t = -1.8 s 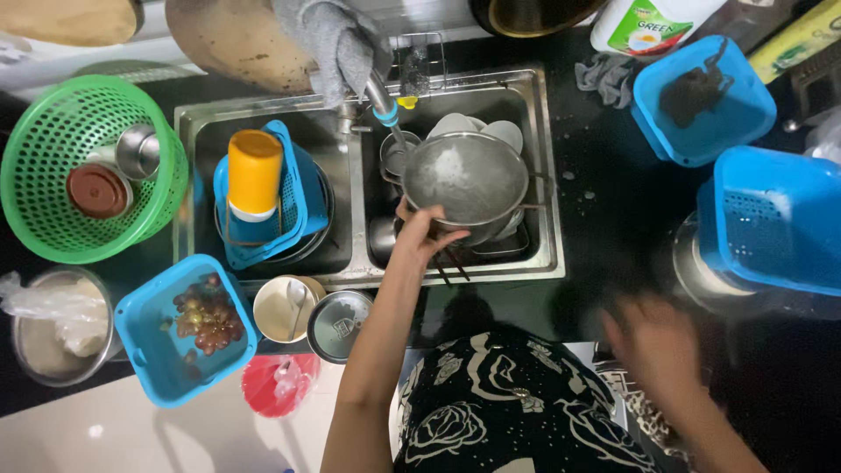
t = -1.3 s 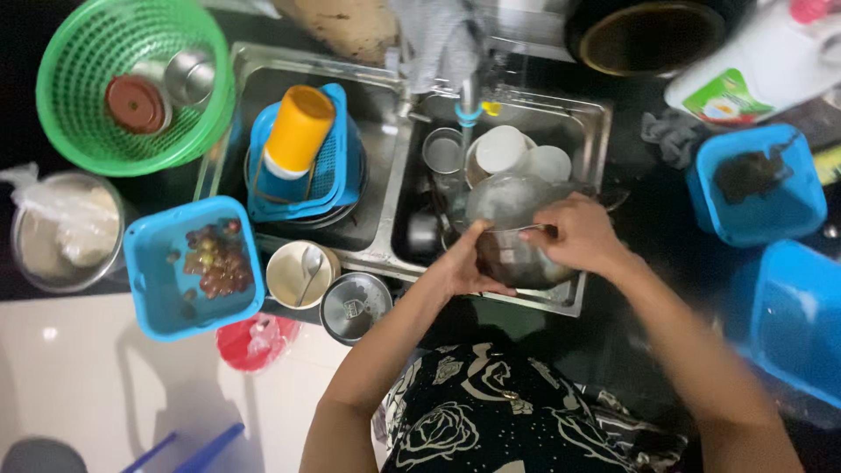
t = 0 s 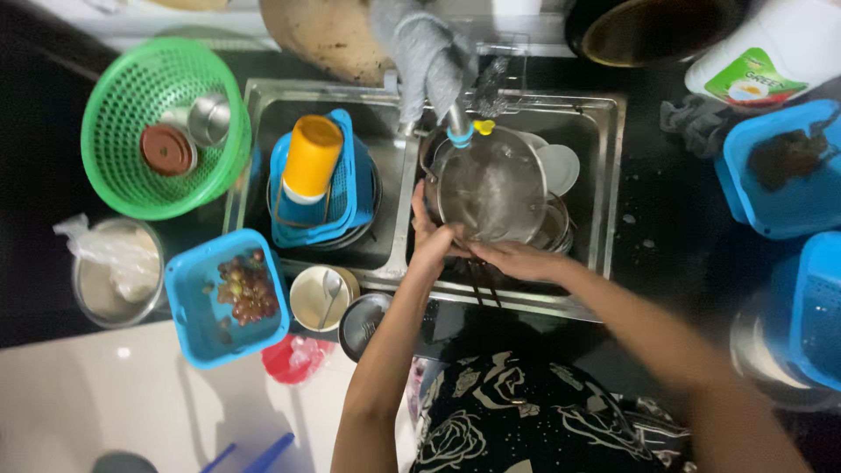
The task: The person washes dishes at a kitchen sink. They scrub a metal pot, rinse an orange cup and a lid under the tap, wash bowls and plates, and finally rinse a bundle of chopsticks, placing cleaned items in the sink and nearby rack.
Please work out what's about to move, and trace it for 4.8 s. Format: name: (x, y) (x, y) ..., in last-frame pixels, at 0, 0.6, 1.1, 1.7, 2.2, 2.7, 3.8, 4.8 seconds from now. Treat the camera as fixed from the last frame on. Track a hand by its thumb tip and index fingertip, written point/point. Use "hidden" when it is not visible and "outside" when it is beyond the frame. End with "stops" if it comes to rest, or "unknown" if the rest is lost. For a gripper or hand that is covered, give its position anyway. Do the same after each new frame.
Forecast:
stainless steel pot: (489, 188) (488, 196) (495, 202) (508, 216) (506, 216) (490, 188) (510, 232) (458, 197)
left hand: (461, 228)/(423, 181) (464, 218)/(426, 188) (445, 229)/(433, 178) (469, 199)/(476, 179) (448, 204)/(453, 186) (432, 187)/(427, 166) (483, 210)/(492, 209) (425, 228)/(402, 184)
right hand: (470, 248)/(466, 244) (450, 241)/(444, 236) (512, 277)/(523, 251) (556, 263)/(550, 259) (513, 285)/(510, 270) (512, 254)/(509, 246) (532, 222)/(527, 210) (480, 194)/(474, 173)

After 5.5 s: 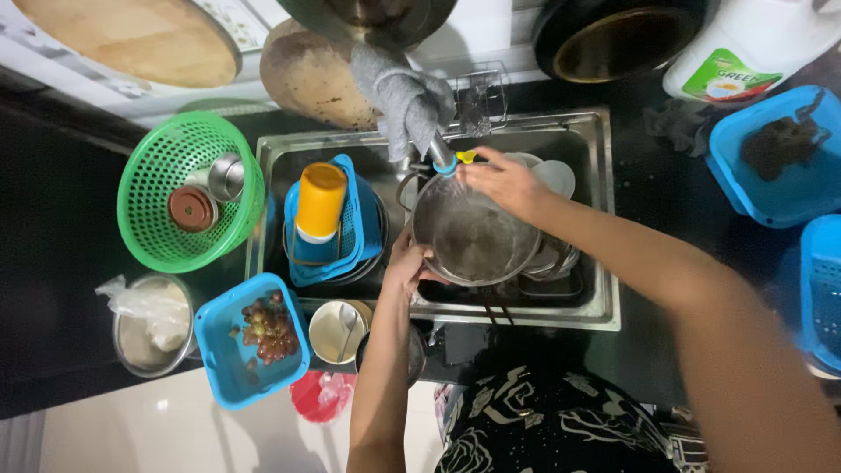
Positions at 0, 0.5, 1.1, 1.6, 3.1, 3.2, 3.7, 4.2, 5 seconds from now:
stainless steel pot: (476, 226) (493, 226) (503, 231) (512, 222) (467, 250) (468, 246) (500, 216) (525, 224) (512, 230)
left hand: (430, 252)/(422, 216) (447, 256)/(431, 217) (457, 235)/(462, 224) (478, 254)/(450, 229) (413, 217)/(427, 218) (409, 217)/(424, 215) (387, 186)/(404, 183) (405, 135)/(424, 144) (473, 265)/(447, 211)
right hand: (470, 211)/(478, 185) (529, 289)/(515, 282) (526, 280)/(524, 271) (452, 200)/(462, 204) (501, 268)/(497, 259) (495, 277)/(489, 257) (526, 279)/(505, 267) (549, 291)/(528, 275) (515, 293)/(525, 287)

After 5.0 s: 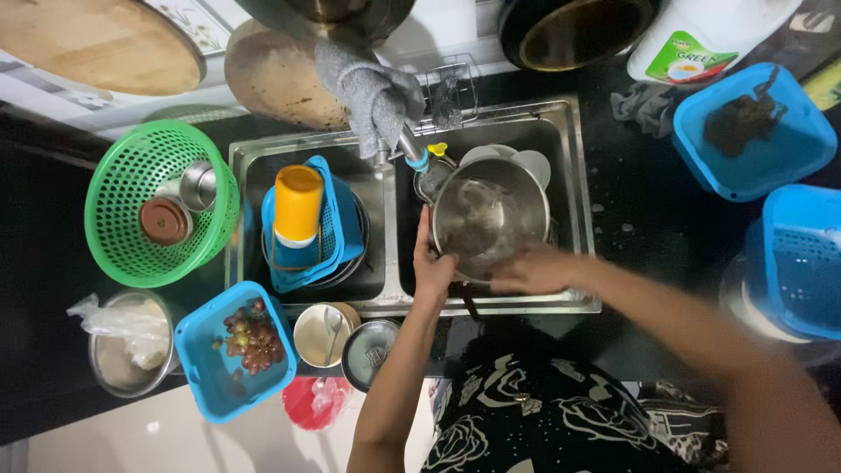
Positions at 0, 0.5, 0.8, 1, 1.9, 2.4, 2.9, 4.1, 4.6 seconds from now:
stainless steel pot: (490, 218) (483, 201) (485, 217) (499, 217) (511, 209) (504, 219) (500, 195) (625, 113) outside
left hand: (454, 255)/(425, 204) (454, 249)/(420, 201) (443, 254)/(422, 208) (453, 255)/(438, 204) (456, 223)/(449, 197) (441, 224)/(442, 196) (487, 208)/(484, 195) (480, 210)/(454, 168) (489, 255)/(485, 235)
right hand: (498, 279)/(507, 273) (462, 274)/(449, 253) (527, 208)/(505, 175) (544, 209)/(562, 171) (554, 197)/(551, 198) (547, 234)/(543, 234) (548, 231)/(530, 167) (766, 75)/(729, 63) outside

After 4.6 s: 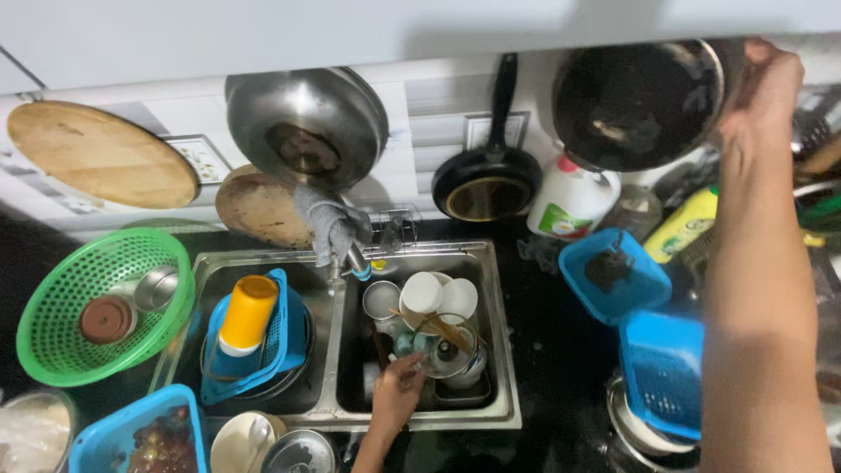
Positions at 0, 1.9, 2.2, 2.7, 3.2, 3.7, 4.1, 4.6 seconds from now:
small glass lid with black knob: (444, 348) (444, 348) (444, 348) (449, 347) (440, 345) (405, 327) (394, 320) (397, 319)
left hand: (423, 373)/(420, 354) (427, 391)/(429, 377) (420, 388)/(418, 375) (417, 376)/(415, 364) (432, 365)/(425, 329) (403, 312)/(403, 302) (394, 308)/(393, 296) (408, 310)/(406, 304)
right hand: (766, 27)/(738, 17) (764, 120)/(744, 115) (522, 256)/(523, 244) (455, 388)/(450, 376) (452, 349)/(434, 334) (348, 271)/(338, 251) (336, 283)/(337, 272) (364, 276)/(373, 286)

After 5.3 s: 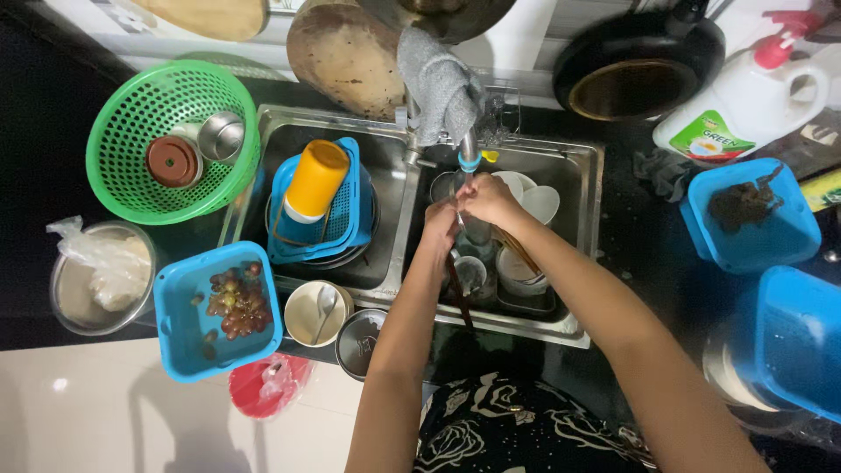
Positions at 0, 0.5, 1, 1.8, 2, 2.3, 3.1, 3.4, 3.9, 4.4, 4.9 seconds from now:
small glass lid with black knob: (470, 223) (479, 225) (471, 227) (469, 222) (478, 235) (482, 226) (463, 222) (492, 247) (501, 255) (519, 256) (526, 258)
left hand: (467, 188)/(471, 186) (490, 208)/(492, 199) (465, 234)/(461, 219) (453, 230)/(455, 220) (459, 237)/(468, 231) (476, 223)/(475, 201) (463, 226)/(467, 230) (467, 248)/(474, 249) (470, 272)/(481, 269) (484, 277)/(501, 272) (473, 275)/(506, 302)
right hand: (457, 200)/(456, 198) (458, 199)/(469, 190) (464, 210)/(453, 204) (455, 192)/(455, 201) (450, 196)/(453, 193) (446, 211)/(444, 212) (414, 152)/(415, 155) (403, 162)/(411, 157) (506, 254)/(517, 229) (528, 273)/(540, 258) (538, 271)/(546, 260)

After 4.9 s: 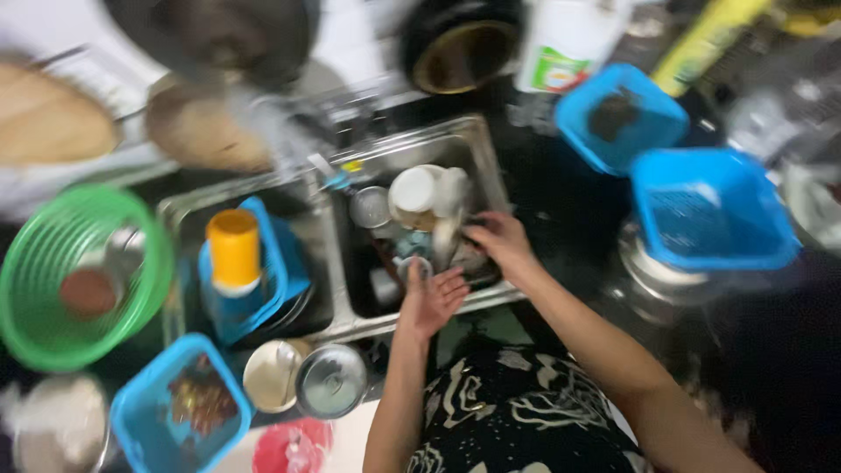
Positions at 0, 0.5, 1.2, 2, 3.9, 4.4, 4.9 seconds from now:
small glass lid with black knob: (451, 223) (763, 149) outside outside hidden hidden hidden
left hand: (417, 261)/(457, 271) (399, 281)/(414, 281) (413, 289)/(422, 288) (408, 283)/(416, 282) (444, 272)/(459, 273) (386, 254)/(385, 245) (412, 283)/(403, 272)
right hand: (465, 229)/(470, 217) (745, 186)/(795, 131) (792, 213)/(799, 189) outside unknown

